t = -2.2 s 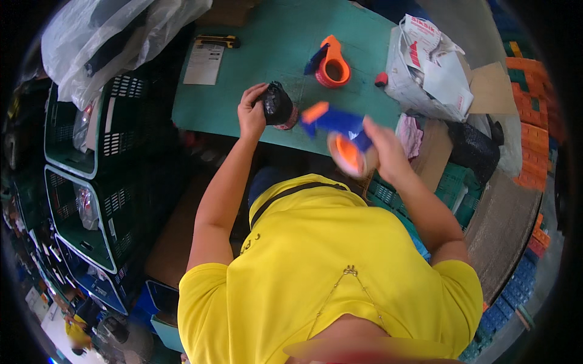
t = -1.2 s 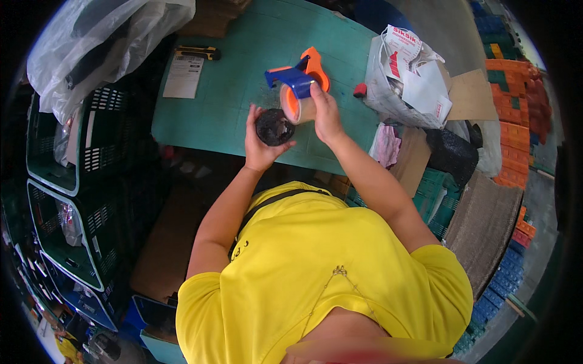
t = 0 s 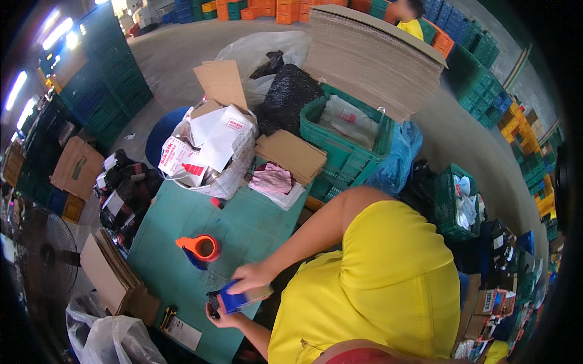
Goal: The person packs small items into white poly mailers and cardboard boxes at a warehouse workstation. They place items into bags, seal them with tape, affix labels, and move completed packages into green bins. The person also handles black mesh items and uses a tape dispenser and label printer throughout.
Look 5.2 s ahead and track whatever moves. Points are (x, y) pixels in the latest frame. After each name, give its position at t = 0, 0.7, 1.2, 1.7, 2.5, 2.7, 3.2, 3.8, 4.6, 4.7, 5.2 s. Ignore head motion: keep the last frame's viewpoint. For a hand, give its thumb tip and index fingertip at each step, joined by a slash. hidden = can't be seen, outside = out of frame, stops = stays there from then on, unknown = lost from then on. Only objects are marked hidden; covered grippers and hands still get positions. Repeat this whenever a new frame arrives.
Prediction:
black wrapped cylindrical package with red tape: (215, 306) (227, 299) (234, 294) (232, 285) (218, 307) (234, 286) (243, 287) (227, 292) (229, 281) (236, 277) (217, 292)
orange and blue dispenser with clear tape: (241, 295) (264, 240) (259, 269) (269, 232) (253, 271) (262, 240) (254, 263) (252, 271) (269, 238) (272, 238) (246, 232)
left hand: (222, 303)/(209, 302) (239, 288)/(212, 278) (234, 312)/(216, 294) (248, 285)/(225, 281) (243, 301)/(222, 284) (249, 288)/(224, 280) (256, 287)/(228, 290) (229, 295)/(217, 292) (242, 288)/(223, 275) (250, 282)/(226, 271) (247, 311)/(242, 294)
right hand: (229, 289)/(243, 293) (258, 232)/(265, 239) (256, 265)/(264, 266) (259, 233)/(272, 223) (251, 266)/(259, 260) (248, 253)/(262, 241) (249, 269)/(250, 261) (251, 268)/(259, 266) (256, 236)/(266, 237) (262, 240)/(271, 234) (254, 246)/(247, 239)

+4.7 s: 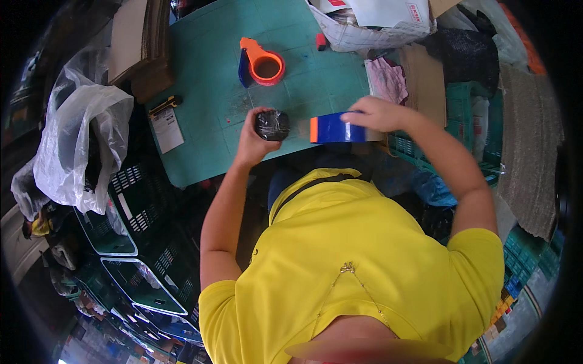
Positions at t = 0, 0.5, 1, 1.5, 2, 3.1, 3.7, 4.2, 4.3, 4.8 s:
black wrapped cylindrical package with red tape: (271, 126) (237, 120) (239, 116) stops
orange and blue dispenser with clear tape: (341, 128) (321, 94) (327, 92) stops
strip of white shipping labels: (167, 129) (167, 129) (171, 125) (180, 154) (179, 148) (188, 151) (185, 144) (180, 145) stops
single white shipping label: hidden hidden hidden hidden hidden hidden (198, 200) (266, 158) (261, 168) (255, 128)
left hand: (277, 140)/(266, 109) (245, 158)/(257, 140) (175, 141)/(170, 155) (195, 197)/(169, 195) (193, 167)/(185, 154) (185, 155)/(173, 150) (188, 172)/(200, 175) (225, 154)/(221, 153) (248, 158)/(242, 151) (223, 142)/(213, 130)
right hand: (336, 123)/(344, 124) (315, 114)/(317, 102) (167, 105)/(161, 95) (182, 118)/(168, 110) (182, 118)/(171, 108) (180, 117)/(172, 110) (205, 211)/(202, 206) (252, 146)/(251, 137) (252, 147)/(249, 140) (263, 113)/(266, 109)

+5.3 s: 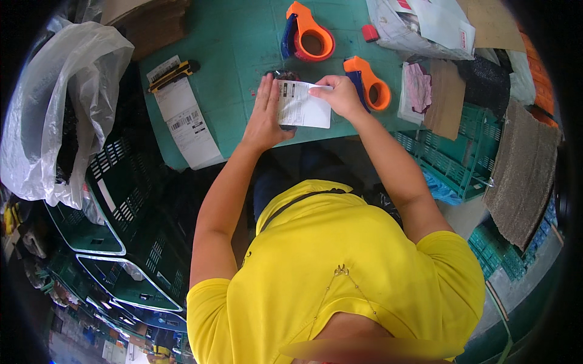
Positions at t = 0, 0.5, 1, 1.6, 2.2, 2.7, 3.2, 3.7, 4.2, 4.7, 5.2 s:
black wrapped cylindrical package with red tape: (282, 82) (280, 92) (281, 94) (281, 96) (279, 99) (274, 94) (258, 110) (261, 115) (260, 113) (260, 111) hidden
single white shipping label: (299, 104) (295, 105) (297, 105) (297, 106) (293, 101) (293, 102) (256, 110) (259, 115) (257, 112) (257, 111) hidden
small red stamp: (370, 33) (370, 33) (370, 33) (370, 33) (370, 33) (370, 33) (370, 33) (323, 74) (273, 127) (366, 33) (366, 33)
left hand: (292, 129)/(275, 81) (284, 131)/(280, 119) (286, 132)/(273, 120) (284, 134)/(278, 123) (285, 136)/(262, 115) (286, 132)/(273, 84) (273, 135)/(279, 110) (265, 136)/(226, 121) (263, 134)/(227, 118) (259, 133)/(227, 116) (300, 147)/(290, 124)
right hand: (312, 93)/(318, 90) (310, 94)/(315, 91) (311, 94)/(316, 93) (313, 96)/(319, 95) (307, 91)/(314, 88) (269, 76)/(285, 70) (251, 85)/(275, 86) (364, 30)/(365, 26) (286, 128)/(277, 124) (292, 107)/(283, 73) outside

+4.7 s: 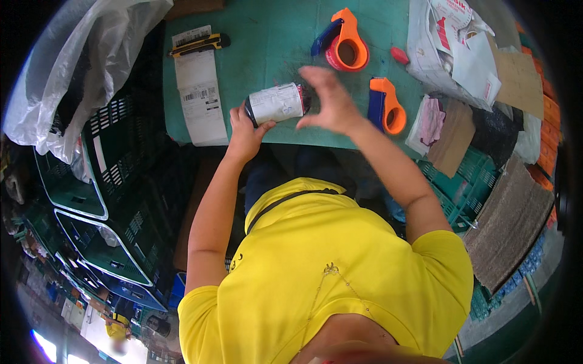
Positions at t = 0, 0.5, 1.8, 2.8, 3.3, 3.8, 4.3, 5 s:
black wrapped cylindrical package with red tape: (277, 104) hidden outside stops
single white shipping label: (276, 103) hidden outside stops
flat brown cardboard sheet: hidden hidden hidden (504, 106) (309, 78) (310, 62) stops
left hand: (272, 125)/(243, 100) (312, 151)/(308, 126) (243, 130)/(242, 113) (300, 98)/(314, 88) (291, 156)/(263, 147) (136, 287)/(136, 285) (128, 243)/(128, 245) (128, 340)/(126, 338)
right hand: (312, 109)/(314, 74) outside (361, 19)/(379, 2) (555, 171)/(557, 146) (357, 79)/(327, 67) (137, 265)/(128, 261) (136, 248)/(134, 242) (153, 326)/(116, 316)

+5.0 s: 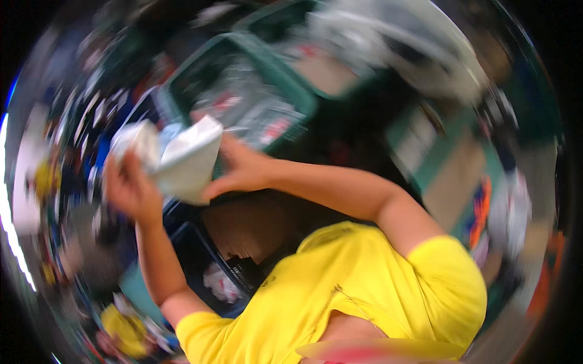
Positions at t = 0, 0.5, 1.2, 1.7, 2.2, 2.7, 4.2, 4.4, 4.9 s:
pale gray poly mailer: (187, 159) (421, 234) (467, 182) (451, 181) (466, 187) stops
pale gray poly mailer: hidden (476, 218) (480, 159) stops
left hand: (129, 156)/(130, 151) (434, 244)/(442, 210) (460, 164)/(461, 156) (451, 158)/(446, 150) (509, 186)/(515, 178) (522, 187)/(523, 182) (525, 177)/(524, 173) (521, 177)/(520, 176) (522, 177)/(519, 178)
right hand: (206, 200)/(195, 119) (433, 242)/(442, 227) (475, 193)/(475, 195) (489, 177)/(498, 180) (497, 208)/(497, 204) (524, 191)/(523, 190) (524, 186)/(525, 184) (524, 187)/(522, 184) (523, 191)/(522, 188)

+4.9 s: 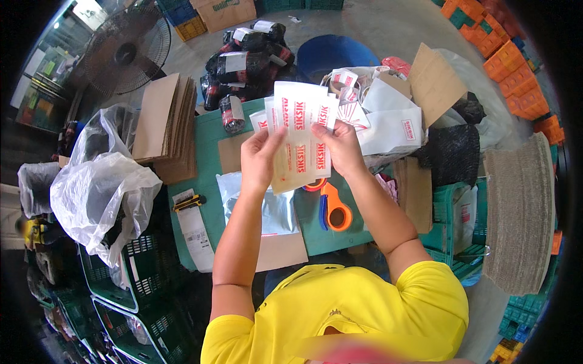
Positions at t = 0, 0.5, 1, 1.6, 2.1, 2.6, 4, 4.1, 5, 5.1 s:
flat brown cardboard sheet: (262, 205) (262, 205) (262, 205) (262, 205) (262, 205) (262, 205) (270, 222) stops
pale gray poly mailer: (264, 211) (264, 211) (264, 211) (264, 211) (264, 211) (264, 211) (264, 211) (264, 211) (274, 243) (273, 243)
white sticker sheets with red logos: (299, 135) (291, 133) (271, 157) (265, 186) (270, 203) (278, 264) hidden hidden hidden hidden
pink cloth: (387, 187) (387, 187) (387, 187) (387, 187) (387, 187) (387, 187) (387, 187) (387, 187) (386, 180) (366, 188)
left hand: (280, 131)/(284, 130) (285, 132)/(278, 128) (268, 149)/(265, 147) (261, 182)/(256, 174) (258, 198)/(257, 186) (266, 247)/(277, 244) (245, 171)/(249, 164) (252, 180)/(258, 166) (255, 232)/(250, 219) (256, 230)/(252, 225)
right hand: (315, 124)/(310, 121) (315, 121)/(310, 118) (343, 97)/(341, 87) (358, 71)/(351, 68) (276, 197)/(275, 195) (281, 249)/(270, 245) (301, 270)/(300, 263) (290, 260)/(291, 252) (384, 189)/(391, 186) (361, 191)/(366, 189)

